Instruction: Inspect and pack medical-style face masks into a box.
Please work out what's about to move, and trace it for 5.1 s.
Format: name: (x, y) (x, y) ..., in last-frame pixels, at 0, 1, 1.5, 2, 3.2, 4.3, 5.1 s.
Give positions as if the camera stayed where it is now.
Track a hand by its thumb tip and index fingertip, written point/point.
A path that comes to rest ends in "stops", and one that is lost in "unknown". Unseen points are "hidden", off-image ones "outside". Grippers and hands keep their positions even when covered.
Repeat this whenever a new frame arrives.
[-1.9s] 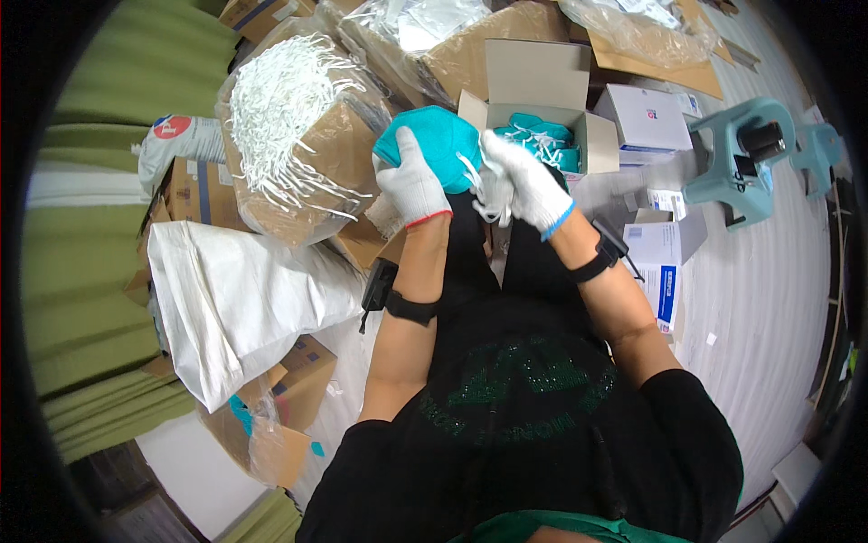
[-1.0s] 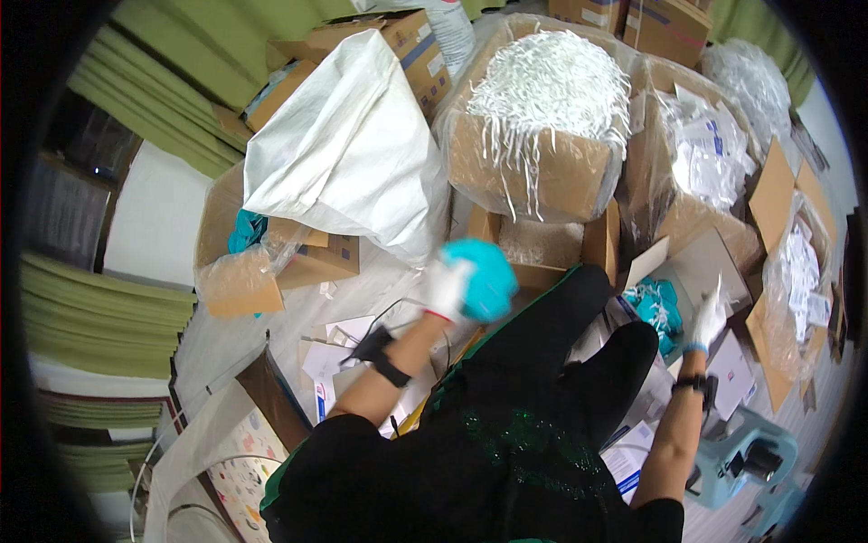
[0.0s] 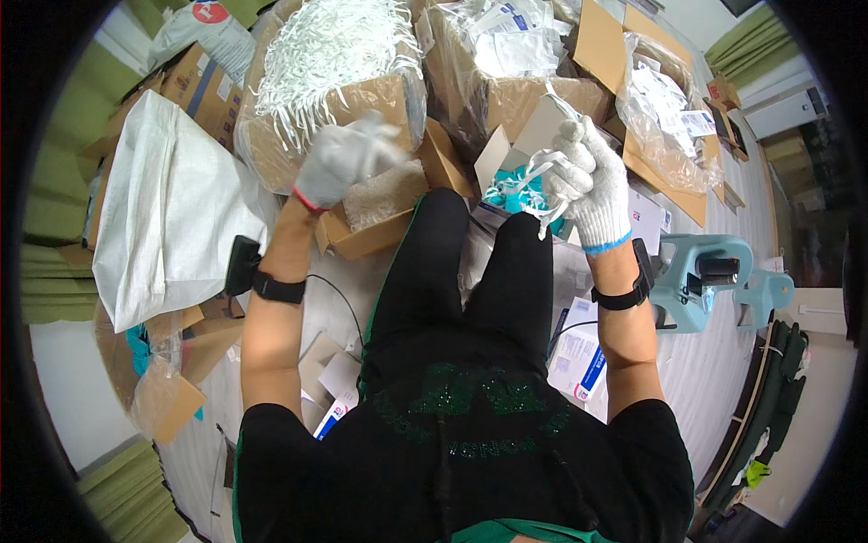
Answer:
bunch of white elastic straps: (545, 170) (565, 177) (533, 211) (602, 321) (542, 317) (503, 214) (348, 117)
left hand: (384, 146)/(394, 132) (528, 182)/(531, 194) (524, 239)/(522, 232) (450, 291)/(437, 290) (533, 336)/(523, 334) (510, 238)/(491, 196) (360, 107)/(351, 119)
right hand: (593, 121)/(578, 128) (626, 142)/(602, 131) (529, 223)/(532, 242) (593, 334)/(600, 334) (539, 336)/(545, 332) (524, 185)/(494, 196) (538, 247)/(512, 251)

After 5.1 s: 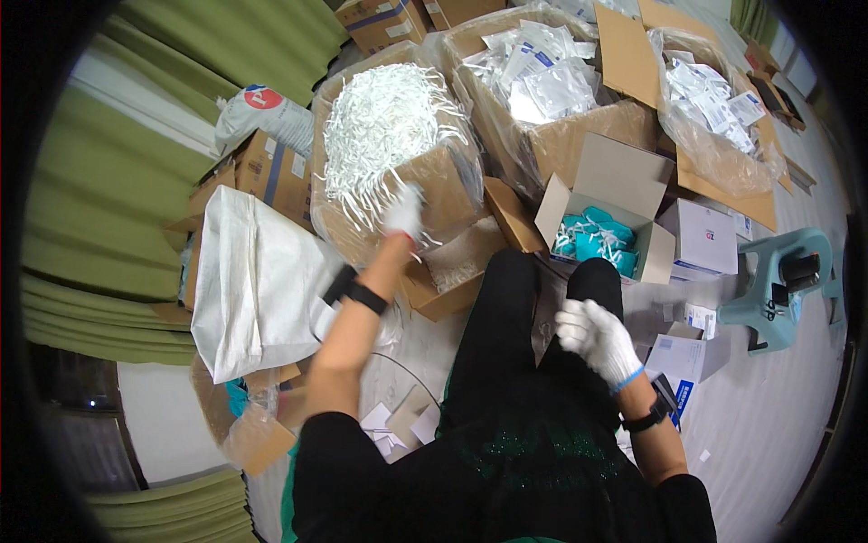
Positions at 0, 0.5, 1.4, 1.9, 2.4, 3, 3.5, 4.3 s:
teal face mask: hidden hidden hidden hidden (595, 230) (631, 224) (664, 234) (632, 238)
teal face mask: hidden hidden hidden hidden (591, 233) (620, 234) (558, 175) (616, 240)
bunch of white elastic straps: hidden hidden hidden hidden hidden hidden (674, 253) (593, 297)
left hand: (412, 184)/(408, 194) (432, 167)/(433, 170) (527, 256)/(526, 254) (527, 252)/(526, 250) (534, 253)/(532, 251) (612, 220)/(602, 206) (540, 164)/(531, 162) (621, 235)/(622, 224)
right hand: (592, 300)/(569, 307) (622, 318)/(610, 321) (578, 230)/(572, 219) (590, 232)/(579, 229) (607, 222)/(608, 217) (647, 216)/(646, 207) (691, 212)/(686, 216) (646, 214)/(636, 205)

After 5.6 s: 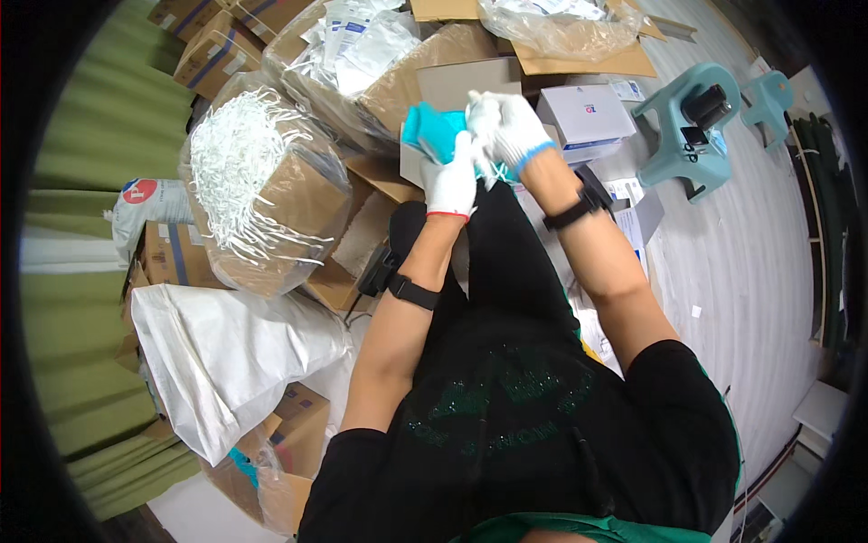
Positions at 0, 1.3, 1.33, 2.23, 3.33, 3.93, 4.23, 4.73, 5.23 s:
teal face mask: (439, 132) (415, 165) (417, 166) (371, 178) (177, 411) hidden hidden hidden hidden
teal face mask: (431, 134) (394, 179) (400, 178) (371, 178) (177, 411) hidden hidden hidden hidden
bunch of white elastic straps: (488, 156) (440, 249) (431, 238) (410, 209) (562, 170) (449, 159) (455, 165) (467, 257) (545, 286)
left hand: (455, 138)/(452, 134) (373, 203)/(425, 204) (353, 205)/(403, 199) (379, 168)/(379, 175) (177, 396)/(158, 408) (420, 205)/(393, 149) (438, 164)/(452, 171) (470, 290)/(475, 271) (370, 335)/(374, 323)
right hand: (475, 95)/(467, 95) (443, 169)/(438, 167) (442, 169)/(442, 166) (401, 151)/(407, 161) (551, 163)/(546, 166) (437, 75)/(427, 85) (428, 91)/(416, 99) (460, 274)/(487, 268) (557, 280)/(539, 277)

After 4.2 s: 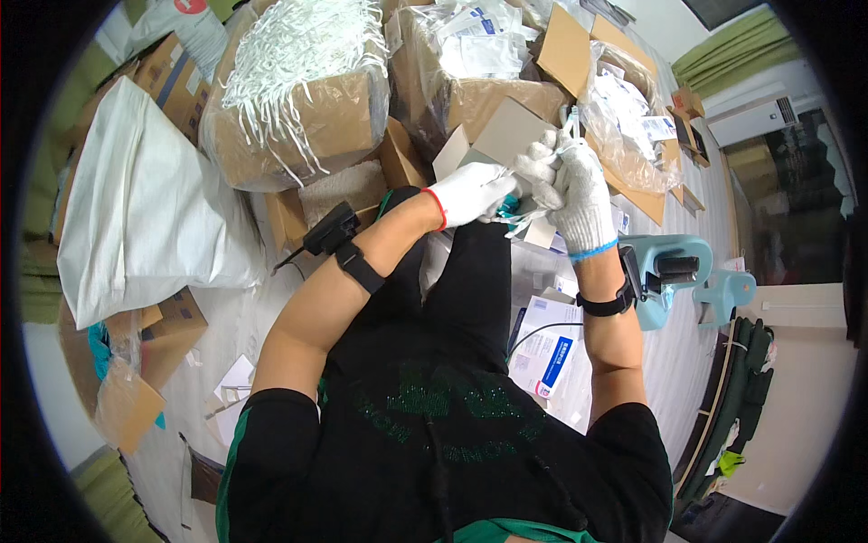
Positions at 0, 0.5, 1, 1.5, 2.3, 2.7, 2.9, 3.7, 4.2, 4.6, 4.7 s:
bunch of white elastic straps: (532, 197) (511, 270) (568, 323) (564, 242) (502, 342) (573, 304) (568, 259) (411, 220) (292, 6) hidden hidden
left hand: (514, 186)/(513, 197) (499, 296)/(502, 284) (414, 285)/(419, 275) (492, 221)/(497, 229) (475, 337)/(473, 334) (364, 277)/(364, 273) (342, 164)/(348, 170) (409, 216)/(405, 217) (283, 8)/(285, 12) (425, 224)/(416, 197) (428, 233)/(426, 201)
right hand: (568, 137)/(554, 134) (511, 279)/(519, 287) (584, 322)/(561, 315) (605, 167)/(606, 187) (498, 348)/(492, 330) (566, 308)/(566, 302) (568, 242)/(565, 254) (447, 214)/(415, 212) (492, 262)/(476, 268) (506, 247)/(492, 248) (516, 236)/(503, 236)

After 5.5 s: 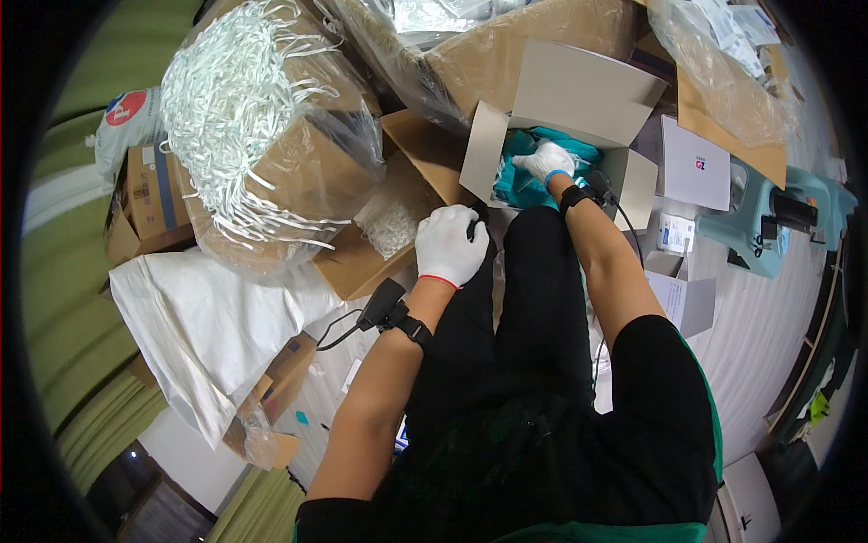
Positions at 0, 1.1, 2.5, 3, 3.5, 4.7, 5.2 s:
stack of teal face masks: (532, 170) (607, 191) (566, 210) (573, 260) (507, 195) (585, 288) (443, 364)
bunch of white elastic straps: hidden hidden (545, 274) (597, 284) (555, 301) (628, 186) (760, 210)
left hand: (479, 225)/(474, 218) (522, 205)/(487, 151) (519, 230)/(512, 212) (535, 269)/(553, 243) (475, 257)/(460, 236) (599, 306)/(600, 298) (469, 384)/(464, 397)
right hand: (514, 160)/(539, 155) (626, 217)/(621, 199) (604, 244)/(591, 226) (591, 267)/(609, 264) (538, 331)/(524, 331) (676, 142)/(681, 156) (761, 204)/(745, 197)

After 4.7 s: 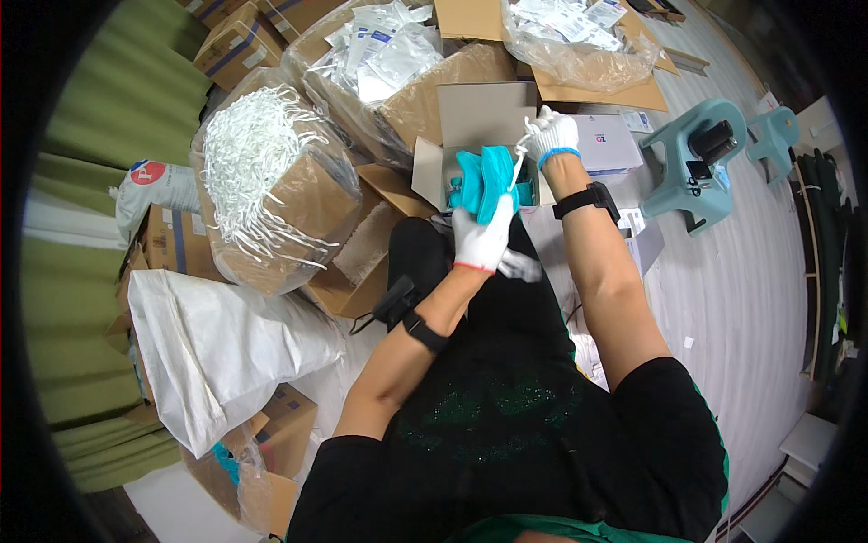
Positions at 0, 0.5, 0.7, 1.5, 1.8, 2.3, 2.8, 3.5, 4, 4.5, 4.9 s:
stack of teal face masks: (486, 183) (400, 261) (487, 268) (425, 218) (440, 201) (428, 204) (448, 198) (416, 208) (402, 216) (366, 287) (151, 391)
bunch of white elastic straps: (522, 152) (635, 123) (614, 137) (481, 230) (492, 214) (486, 226) (484, 239) (481, 210) (444, 267) (569, 166) (584, 233)
left hand: (501, 193)/(502, 191) (425, 282)/(423, 295) (442, 251)/(471, 239) (421, 238)/(440, 242) (399, 227)/(422, 231) (387, 212)/(405, 202) (404, 209)/(407, 210) (396, 209)/(400, 198) (386, 203)/(390, 203) (354, 285)/(351, 277) (158, 397)/(155, 405)
right hand: (540, 108)/(545, 113) (631, 117)/(620, 123) (500, 209)/(484, 204) (455, 196)/(455, 186) (466, 199)/(484, 216) (479, 189)/(475, 204) (466, 196)/(464, 179) (498, 154)/(489, 160) (440, 205)/(443, 224) (573, 148)/(560, 150) (587, 203)/(578, 214)

